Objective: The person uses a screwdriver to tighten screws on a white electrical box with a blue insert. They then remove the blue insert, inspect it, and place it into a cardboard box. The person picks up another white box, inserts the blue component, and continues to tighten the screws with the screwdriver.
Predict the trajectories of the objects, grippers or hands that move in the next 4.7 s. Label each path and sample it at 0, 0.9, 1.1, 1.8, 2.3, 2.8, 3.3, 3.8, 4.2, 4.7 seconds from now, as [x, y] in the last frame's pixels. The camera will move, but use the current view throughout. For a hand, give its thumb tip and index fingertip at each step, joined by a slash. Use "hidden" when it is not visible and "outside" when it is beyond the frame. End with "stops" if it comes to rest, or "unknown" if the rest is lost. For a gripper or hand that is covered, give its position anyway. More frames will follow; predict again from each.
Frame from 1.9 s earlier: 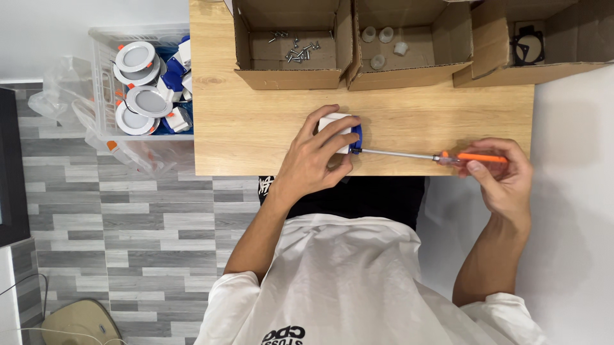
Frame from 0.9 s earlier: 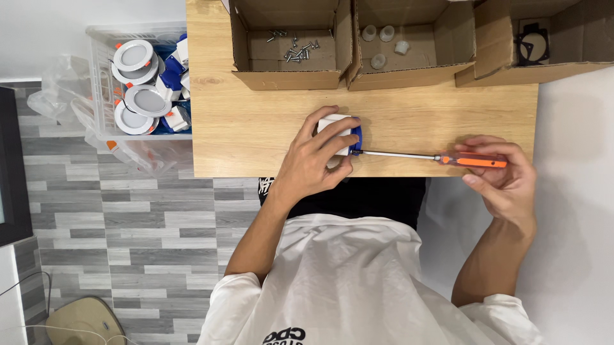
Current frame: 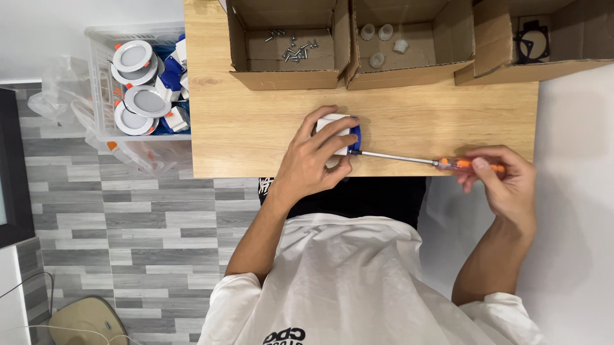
orange-handled screwdriver: [439, 163] [441, 157] [441, 157] [447, 155] [452, 160] [455, 159] [462, 139] [438, 134] [423, 116] [425, 114]
white electrical box: [332, 134] [333, 133] [332, 133] [332, 134] [332, 134] [337, 132] [334, 139] [337, 138] [339, 136] [351, 149]
blue socket insert with flip lid: [355, 138] [356, 137] [355, 137] [355, 138] [355, 139] [357, 133] [356, 140] [358, 139] [356, 136] [368, 148]
left hand: [341, 151]/[354, 142] [345, 152]/[354, 141] [343, 153]/[353, 143] [346, 148]/[352, 143] [354, 148]/[352, 145] [355, 148]/[364, 147] [300, 48]/[308, 51] [332, 120]/[336, 112] [346, 129]/[352, 112] [352, 140]/[364, 126]
right hand: [475, 159]/[469, 156] [471, 166]/[482, 159] [465, 173]/[482, 154] [476, 169]/[500, 159] [490, 171]/[496, 165] [495, 170]/[501, 167] [493, 155]/[502, 154] [460, 148]/[466, 145] [435, 135]/[444, 123] [356, 170]/[364, 127]

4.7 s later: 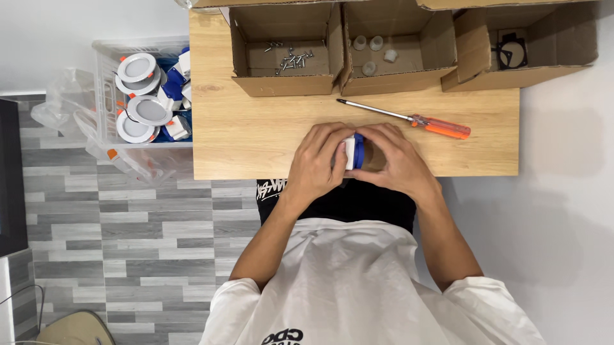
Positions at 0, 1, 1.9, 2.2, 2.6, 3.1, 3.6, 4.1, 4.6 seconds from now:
white electrical box: [342, 152] [305, 135] stops
blue socket insert with flip lid: [359, 151] [369, 175] [367, 151] [368, 152] [371, 156] [357, 146] [359, 159] [368, 152] [370, 144]
black rubber gasket: hidden [370, 178] [368, 157] [370, 157] [373, 161] [396, 182] [534, 90] [522, 49] hidden
left hand: [343, 143]/[354, 131] [341, 165]/[361, 157] [350, 136]/[374, 134] [352, 138]/[375, 135] [357, 139]/[381, 139] [341, 130]/[364, 127] [348, 157]/[363, 141] [359, 137]/[365, 134] [387, 158]/[376, 123]
right hand: [348, 173]/[355, 131] [358, 199]/[377, 151] [380, 149]/[377, 146] [383, 153]/[380, 153] [385, 160]/[382, 161] [414, 170]/[411, 170] [571, 92]/[582, 93] [470, 112]/[474, 114] [411, 129]/[418, 112]

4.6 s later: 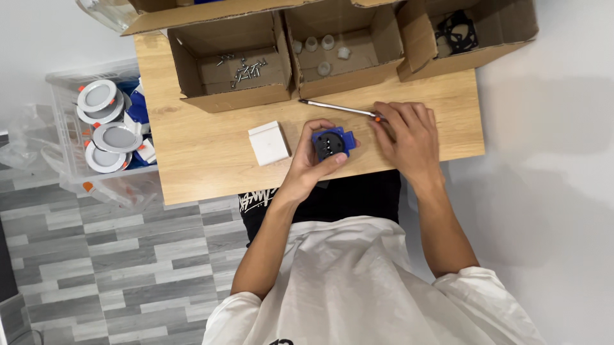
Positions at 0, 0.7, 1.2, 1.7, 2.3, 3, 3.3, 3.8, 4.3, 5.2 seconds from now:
orange-handled screwdriver: [370, 115] [383, 176] [382, 181] [385, 186] [378, 182] [377, 180] [379, 182] [375, 186] [378, 184] [367, 182]
blue socket insert with flip lid: [332, 145] [324, 134] [327, 138] [329, 141] [323, 138] [326, 140] [328, 141] [331, 140] [325, 136] [325, 136]
left hand: [349, 157]/[335, 123] [340, 147]/[321, 108] [343, 150]/[328, 113] [342, 153]/[332, 118] [339, 151]/[325, 116] [339, 155]/[331, 117] [339, 155]/[332, 117] [342, 152]/[335, 118] [340, 147]/[326, 114] [338, 147]/[328, 113]
right hand: [373, 123]/[376, 105] [385, 192]/[383, 169] [388, 196]/[381, 175] [393, 202]/[385, 180] [387, 202]/[380, 183] [388, 198]/[382, 182] [389, 199]/[382, 182] [381, 205]/[376, 187] [385, 202]/[381, 184] [375, 199]/[371, 184]

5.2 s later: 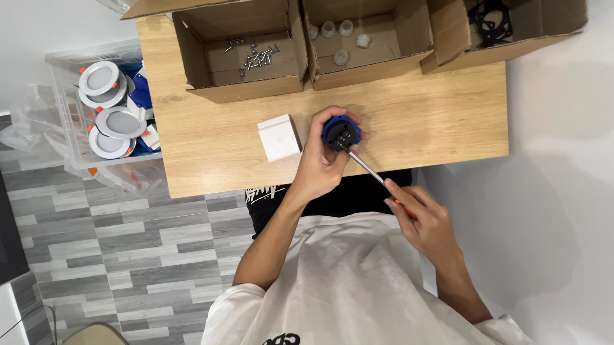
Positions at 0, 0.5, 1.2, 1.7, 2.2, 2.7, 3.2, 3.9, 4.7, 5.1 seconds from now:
orange-handled screwdriver: [383, 182] [388, 180] [424, 119] [408, 115] [413, 120] stops
blue socket insert with flip lid: [341, 133] [339, 131] [321, 131] [320, 123] [332, 143] [343, 129] [337, 134] [325, 152] stops
left hand: [354, 145]/[345, 109] [349, 143]/[337, 106] [316, 144]/[311, 103] [339, 144]/[311, 105] [348, 159]/[333, 125] [334, 143]/[324, 112] [346, 160]/[324, 113] [303, 130]/[311, 129] [300, 125]/[308, 151] [300, 128]/[309, 147]
right hand: [390, 200]/[387, 185] [395, 200]/[390, 181] [431, 130]/[422, 116] [414, 126]/[405, 114] [371, 141]/[367, 118] [364, 129]/[354, 111] [357, 148]/[350, 121] [344, 165]/[336, 144] stops

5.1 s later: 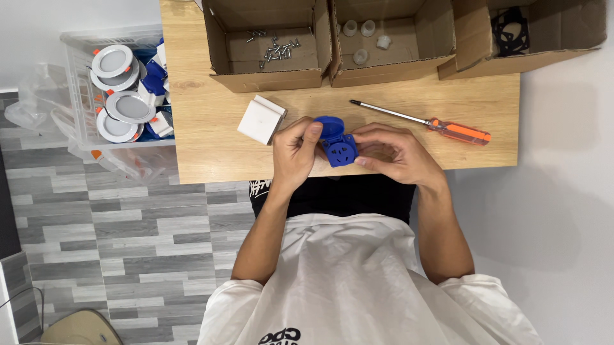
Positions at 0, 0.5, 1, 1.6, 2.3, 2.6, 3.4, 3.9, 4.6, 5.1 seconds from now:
blue socket insert with flip lid: [338, 147] [340, 144] [343, 140] [348, 133] [358, 144] [357, 145] [356, 136] [359, 129] [361, 135] [361, 136]
left hand: [316, 122]/[323, 142] [325, 128]/[333, 126] [346, 147]/[337, 118] [355, 154]/[339, 109] [362, 166]/[353, 122] [367, 166]/[359, 124] [362, 157]/[357, 127] [354, 146]/[345, 111] [353, 150]/[352, 132] [358, 155]/[354, 129]
right hand: [358, 161]/[351, 140] [357, 159]/[350, 137] [361, 155]/[354, 132] [366, 147]/[359, 122] [360, 156]/[362, 133] [369, 149]/[361, 139] [364, 153]/[362, 113] [366, 148]/[368, 113] [357, 160]/[357, 114] [355, 162]/[360, 114]

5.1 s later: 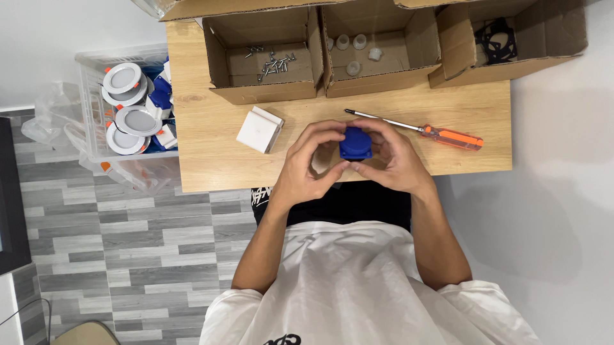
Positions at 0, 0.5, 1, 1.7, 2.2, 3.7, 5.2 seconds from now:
white electrical box: [260, 130] [260, 130] [260, 130] [260, 130] [260, 130] [260, 130] [346, 148]
left hand: [352, 162]/[347, 136] [360, 167]/[349, 130] [357, 163]/[348, 133] [349, 164]/[339, 128] [352, 164]/[348, 127] [275, 152]/[243, 97] [347, 173]/[341, 131]
right hand: [351, 169]/[354, 123] [349, 169]/[356, 125] [351, 169]/[359, 124] [350, 175]/[359, 117] [354, 164]/[358, 128] [357, 158]/[351, 135] [349, 185]/[354, 123]

